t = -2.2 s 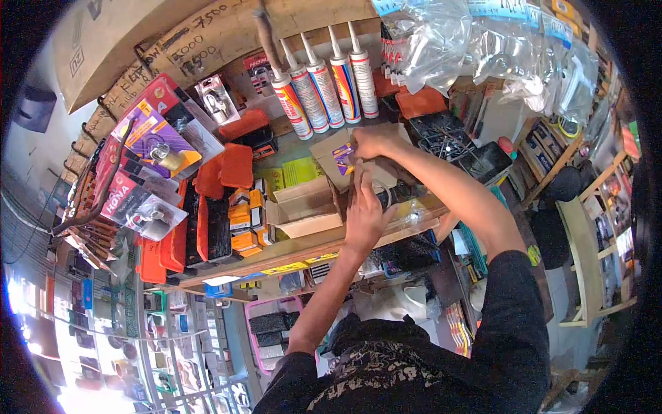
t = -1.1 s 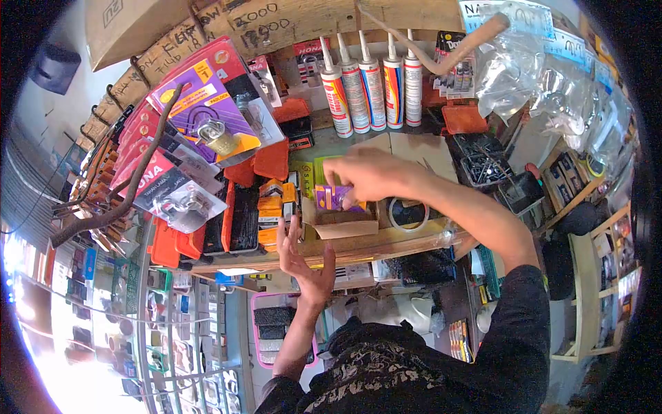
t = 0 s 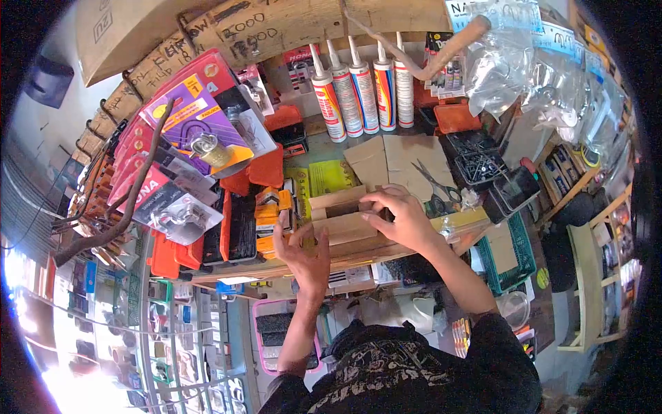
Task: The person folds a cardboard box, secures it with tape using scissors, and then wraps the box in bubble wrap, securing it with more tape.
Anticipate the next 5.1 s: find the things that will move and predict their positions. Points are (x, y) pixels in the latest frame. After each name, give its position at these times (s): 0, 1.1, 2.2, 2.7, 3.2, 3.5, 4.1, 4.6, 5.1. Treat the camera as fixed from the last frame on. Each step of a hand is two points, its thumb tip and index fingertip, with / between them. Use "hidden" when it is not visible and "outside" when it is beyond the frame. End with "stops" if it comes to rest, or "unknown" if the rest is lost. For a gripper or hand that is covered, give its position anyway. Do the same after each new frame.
left hand: (325, 233)/(282, 221) (357, 241)/(321, 193) (358, 244)/(347, 204) (356, 246)/(357, 205) (356, 247)/(357, 206) (355, 247)/(358, 208) (355, 248)/(354, 207) (358, 251)/(358, 207) (360, 247)/(353, 201)
right hand: (366, 220)/(365, 195) (359, 199)/(354, 177) (372, 204)/(372, 184) (373, 204)/(373, 182) (374, 205)/(372, 183) (373, 208)/(373, 184) (371, 212)/(372, 194) (378, 245)/(385, 205) (369, 245)/(367, 213)

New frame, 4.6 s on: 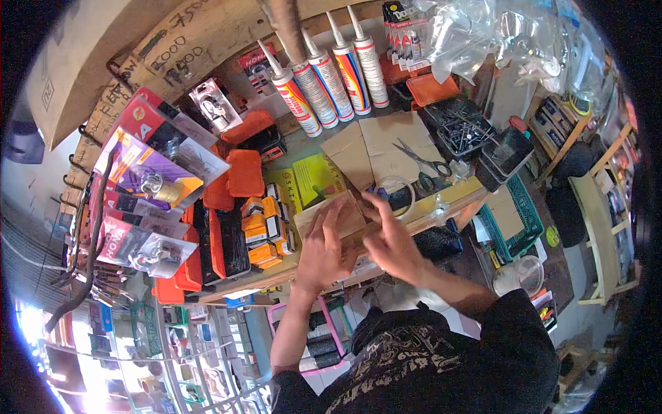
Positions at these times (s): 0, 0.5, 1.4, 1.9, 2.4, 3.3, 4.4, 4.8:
left hand: (350, 246)/(339, 203) (351, 242)/(333, 197) (300, 232)/(309, 232) (309, 243)/(313, 239) (302, 245)/(293, 232) (285, 238)/(289, 235) (296, 223)/(301, 234) (296, 222)/(300, 234)
right hand: (368, 237)/(369, 195) (359, 238)/(350, 207) (363, 218)/(350, 202) (320, 239)/(323, 215) (314, 243)/(318, 217) (352, 174)/(347, 157) (324, 225)/(320, 219) (325, 224)/(319, 219)

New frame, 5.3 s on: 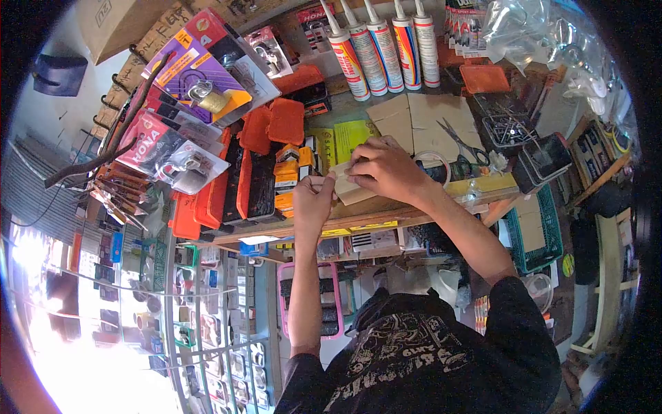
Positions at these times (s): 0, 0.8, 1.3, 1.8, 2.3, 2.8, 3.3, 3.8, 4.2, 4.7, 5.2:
small brown cardboard box: (355, 179) (357, 178) (364, 176) (365, 177) (367, 177) (364, 176) (369, 175) (377, 175) stops
black bubble wrap sheet: (424, 239) (424, 239) (424, 239) (424, 239) (424, 239) (424, 239) (424, 239) (424, 239) (489, 232) (491, 237) (515, 227)
left hand: (331, 173)/(331, 187) (334, 172)/(326, 182) (332, 172)/(333, 190) (333, 166)/(326, 182) (336, 166)/(327, 181) (335, 167)/(328, 180) (347, 163)/(331, 172) (359, 174)/(345, 164) (359, 173)/(346, 162) (368, 174)/(347, 156) (370, 173)/(346, 158)
right hand: (356, 182)/(355, 175) (360, 182)/(358, 175) (418, 139)/(415, 128) (397, 179)/(399, 163) (397, 191)/(395, 167) (395, 192)/(391, 169) (404, 256)/(407, 235) (452, 259)/(457, 250) (436, 235)/(437, 223) (456, 247)/(459, 236) (469, 227)/(493, 213)

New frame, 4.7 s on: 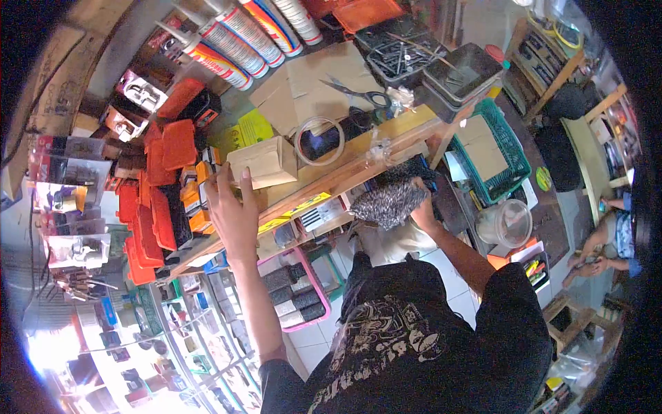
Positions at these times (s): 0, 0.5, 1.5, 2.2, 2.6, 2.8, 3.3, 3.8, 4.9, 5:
small brown cardboard box: (263, 164) (263, 163) (261, 168) (266, 174) (233, 198) (202, 219) (225, 172) (219, 146) (217, 181) (216, 182)
black bubble wrap sheet: (388, 203) (396, 184) (385, 103) (365, 125) (279, 193) (269, 191) (268, 178) (219, 147) stops
left hand: (245, 173)/(224, 162) (248, 171)/(225, 164) (254, 186)/(230, 175) (262, 196)/(239, 188) (232, 222)/(208, 219) (205, 246)/(182, 245) (221, 193)/(206, 194) (200, 174)/(212, 167) (220, 206)/(233, 182) (219, 207)/(232, 183)
right hand: (400, 198)/(401, 186) (401, 177)/(427, 152) (460, 72)/(454, 46) (414, 68)/(392, 62) (279, 88)/(270, 75) (230, 60)/(223, 61) (212, 91)/(222, 94) (243, 146)/(248, 121) (251, 225)/(240, 212) (252, 223)/(245, 212)

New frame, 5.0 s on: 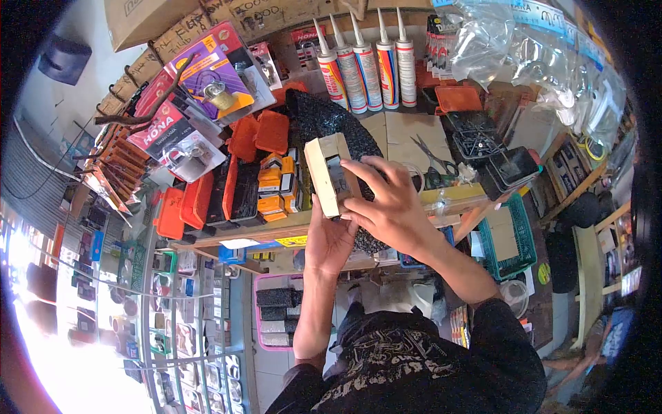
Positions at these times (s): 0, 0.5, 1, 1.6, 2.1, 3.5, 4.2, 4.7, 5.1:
small brown cardboard box: (331, 174) (329, 176) (330, 177) (330, 173) (340, 181) (350, 189) (349, 184) hidden hidden
black bubble wrap sheet: (343, 130) (343, 130) (343, 130) (343, 130) (343, 130) (344, 156) (343, 153) (332, 159) (328, 160)
left hand: (314, 196)/(336, 182) (315, 201)/(338, 189) (314, 203)/(333, 191) (316, 198)/(333, 186) (326, 195)/(322, 203) (335, 208)/(325, 188) (332, 210)/(332, 187) (321, 191)/(308, 181) (320, 178)/(308, 176)
right hand: (351, 217)/(356, 205) (353, 219)/(352, 207) (355, 219)/(352, 213) (350, 205)/(358, 198) (349, 203)/(370, 153) (387, 246)/(397, 228) (383, 179)/(369, 189) (354, 193)/(350, 176) (356, 212)/(343, 176)

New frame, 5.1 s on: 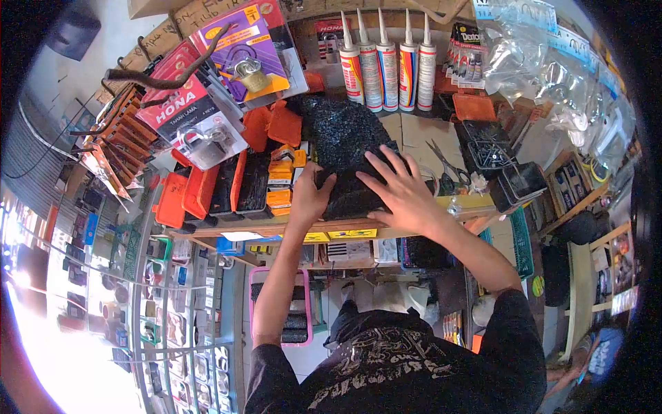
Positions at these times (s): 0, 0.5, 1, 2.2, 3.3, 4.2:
black bubble wrap sheet: (346, 157) (354, 160) (340, 175) (347, 165) (341, 149) (348, 160)
left hand: (334, 175)/(321, 172) (346, 146)/(344, 132) (357, 140)/(350, 152) (345, 129)/(335, 113) (352, 131)/(353, 137) (359, 105)/(341, 145)
right hand: (370, 213)/(361, 175) (369, 197)/(360, 168) (357, 188)/(360, 177) (350, 177)/(354, 160) (348, 160)/(348, 145) (348, 179)/(339, 149)

